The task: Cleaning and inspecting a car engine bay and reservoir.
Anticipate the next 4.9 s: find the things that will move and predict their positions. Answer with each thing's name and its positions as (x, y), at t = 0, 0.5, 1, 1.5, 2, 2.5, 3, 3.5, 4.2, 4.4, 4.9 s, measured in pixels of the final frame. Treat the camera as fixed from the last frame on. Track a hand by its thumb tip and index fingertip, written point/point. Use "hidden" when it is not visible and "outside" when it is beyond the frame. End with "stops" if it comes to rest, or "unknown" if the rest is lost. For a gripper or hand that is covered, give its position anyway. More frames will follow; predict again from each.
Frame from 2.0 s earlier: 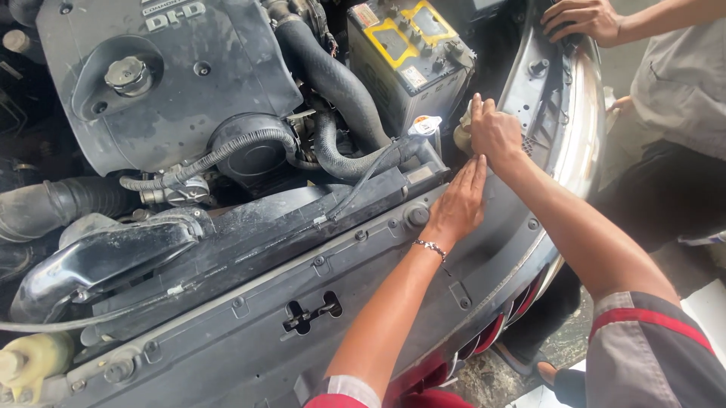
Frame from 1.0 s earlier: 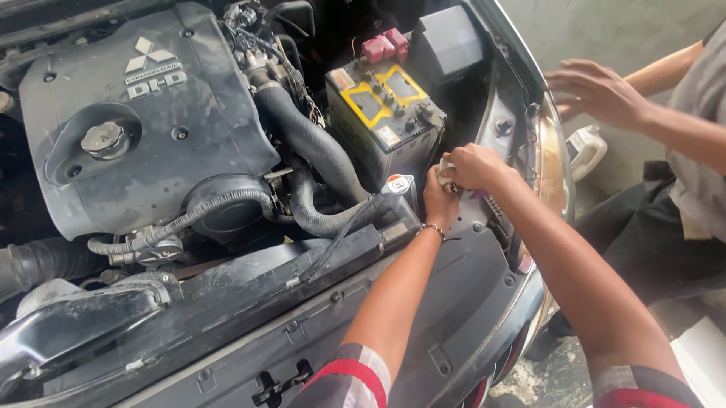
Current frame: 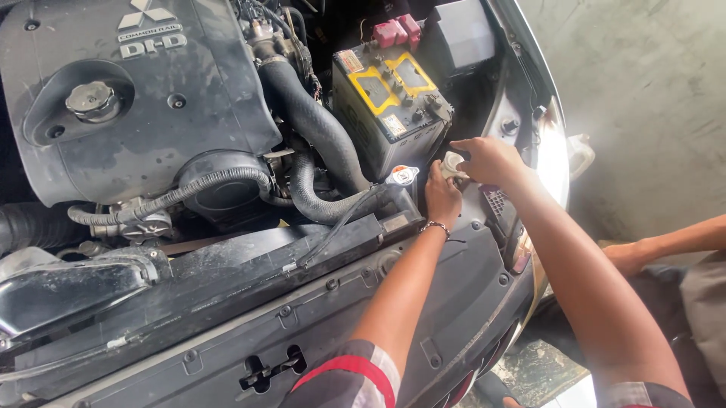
purple cloth: hidden hidden hidden hidden hidden (478, 192) (473, 194) (482, 189) (498, 182) (503, 180) (353, 336)
left hand: (449, 178)/(439, 159) (449, 176)/(441, 159) (446, 176)/(439, 160) (451, 176)/(438, 160) (449, 163)/(437, 166) (444, 162)/(434, 168) (443, 160)/(432, 165) (445, 155)/(429, 175) (452, 159)/(438, 178) (471, 165)/(442, 166) (347, 322)/(339, 302)
right hand: (457, 171)/(450, 145) (453, 173)/(444, 147) (451, 174)/(446, 150) (442, 175)/(443, 153) (459, 164)/(463, 154) (451, 171)/(461, 174) (450, 171)/(455, 164) (452, 159)/(456, 163) (458, 166)/(464, 171) (492, 166)/(496, 158) (366, 334)/(357, 311)

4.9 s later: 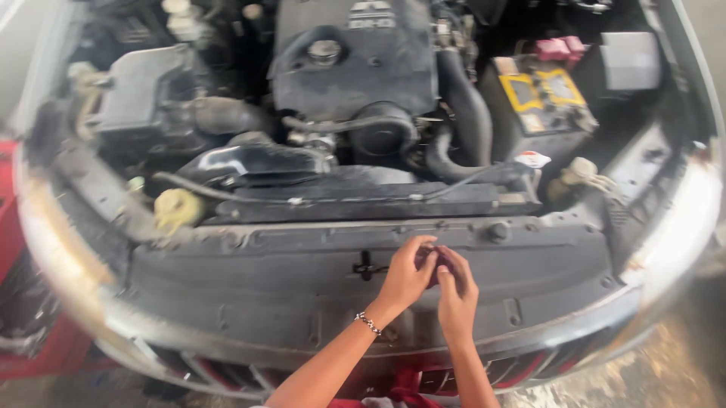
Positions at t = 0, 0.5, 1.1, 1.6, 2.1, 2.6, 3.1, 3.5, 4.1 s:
purple cloth: (437, 264) (363, 291) (366, 287) (368, 288) (368, 290) (365, 289) (360, 292) (348, 296) (346, 295)
left hand: (436, 251)/(435, 236) (355, 284)/(356, 270) (357, 278)/(358, 263) (359, 278)/(357, 258) (357, 277)/(356, 259) (355, 276)/(353, 258) (350, 277)/(350, 269) outside (382, 380)/(392, 361)
right hand: (448, 266)/(446, 248) (364, 308)/(358, 275) (365, 299)/(365, 273) (368, 299)/(367, 275) (367, 299)/(366, 275) (365, 300)/(363, 275) (364, 301)/(362, 278) (357, 302)/(356, 281) (357, 301)/(356, 279)

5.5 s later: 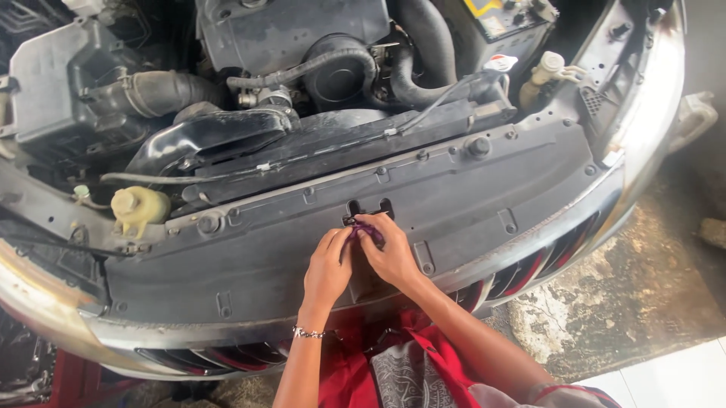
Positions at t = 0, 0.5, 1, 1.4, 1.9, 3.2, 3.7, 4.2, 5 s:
purple cloth: (362, 231) (356, 232) (353, 236) (353, 236) (351, 239) (349, 248) (326, 258) outside outside
left hand: (350, 245)/(351, 228) (351, 242)/(351, 232) (352, 243)/(350, 235) (352, 244)/(350, 235) (349, 247)/(347, 236) (333, 254)/(331, 240) (313, 272)/(302, 255) outside outside
right hand: (363, 232)/(359, 217) (362, 231)/(356, 221) (361, 231)/(355, 221) (361, 232)/(355, 222) (359, 235)/(353, 226) (359, 249)/(358, 231) (341, 251)/(340, 240) (192, 381)/(205, 384) outside

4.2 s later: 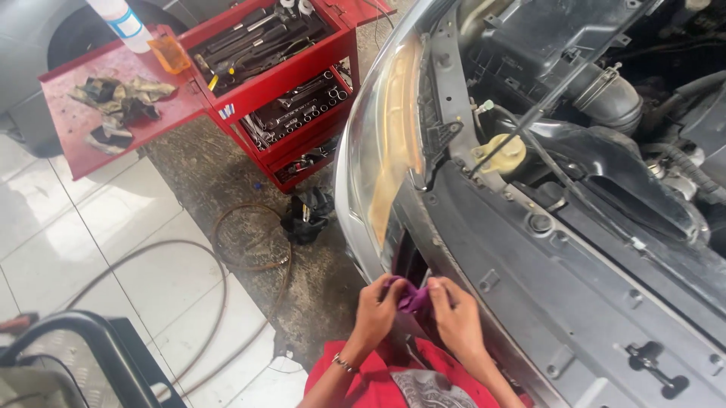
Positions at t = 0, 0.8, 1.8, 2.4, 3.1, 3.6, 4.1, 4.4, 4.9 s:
purple cloth: (412, 297) (346, 250) (450, 256) (431, 193) (417, 189) (422, 176) (424, 177) stops
left hand: (403, 282)/(405, 287) (315, 231)/(313, 219) (382, 186)/(386, 168) (411, 138)/(418, 105) (413, 146)/(422, 131) (419, 145)/(428, 132) (417, 148)/(426, 134) (417, 143)/(426, 131) (445, 108)/(452, 95)
right hand: (437, 281)/(432, 289) (349, 232)/(350, 236) (448, 254)/(455, 247) (429, 194)/(436, 187) (416, 188)/(424, 178) (419, 176)/(427, 164) (420, 176)/(429, 163) (423, 177)/(438, 166) (426, 173)/(438, 162)

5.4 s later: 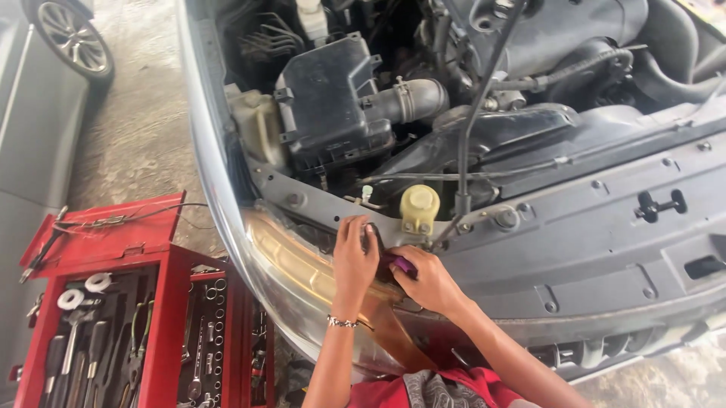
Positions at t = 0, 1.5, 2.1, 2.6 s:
purple cloth: (402, 265) (423, 140) (461, 118) (424, 127)
left hand: (369, 227)/(368, 217) (375, 198)/(375, 189) (378, 182)/(378, 172) (388, 154)/(388, 143)
right hand: (393, 268)/(390, 254) (435, 142)/(427, 134) (459, 119)/(460, 116) (438, 121)/(437, 117)

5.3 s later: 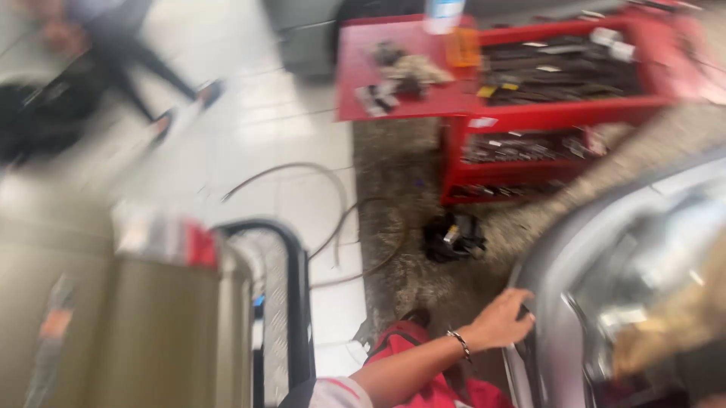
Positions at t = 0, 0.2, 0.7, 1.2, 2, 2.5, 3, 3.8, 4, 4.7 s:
purple cloth: hidden (723, 357) outside outside outside outside outside outside outside outside
left hand: (532, 319)/(530, 296) (553, 324)/(556, 303) outside outside outside outside outside outside outside outside
right hand: (697, 347)/(705, 353) (715, 371)/outside outside outside outside outside outside outside outside outside

